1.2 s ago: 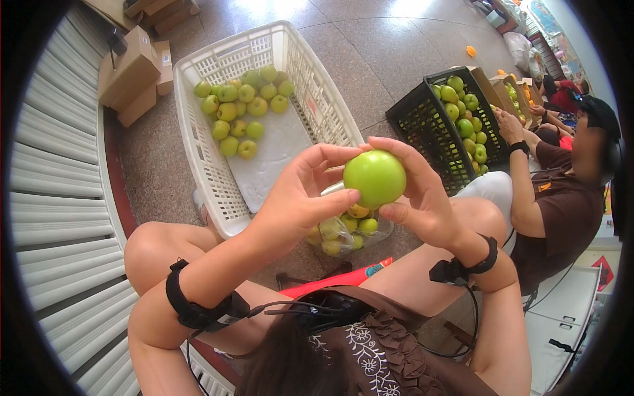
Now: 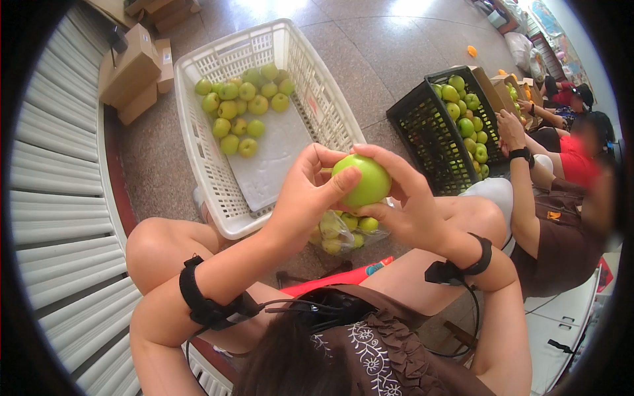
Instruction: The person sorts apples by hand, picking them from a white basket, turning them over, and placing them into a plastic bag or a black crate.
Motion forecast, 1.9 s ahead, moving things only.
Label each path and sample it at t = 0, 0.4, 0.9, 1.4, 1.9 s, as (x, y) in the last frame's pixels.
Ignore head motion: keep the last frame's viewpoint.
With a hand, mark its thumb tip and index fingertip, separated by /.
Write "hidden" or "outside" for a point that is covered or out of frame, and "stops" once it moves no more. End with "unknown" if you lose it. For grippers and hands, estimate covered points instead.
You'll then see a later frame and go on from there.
green apple: (361, 181) (380, 177) (376, 168) (359, 167) (349, 193)
left hand: (351, 162)/(346, 162) (341, 153)/(346, 160) (360, 173)/(360, 162) (327, 153)/(353, 155) (319, 153)/(357, 179)
right hand: (363, 213)/(363, 146) (405, 206)/(371, 129) (392, 155)/(366, 146) (394, 169)/(366, 151) (367, 206)/(373, 187)

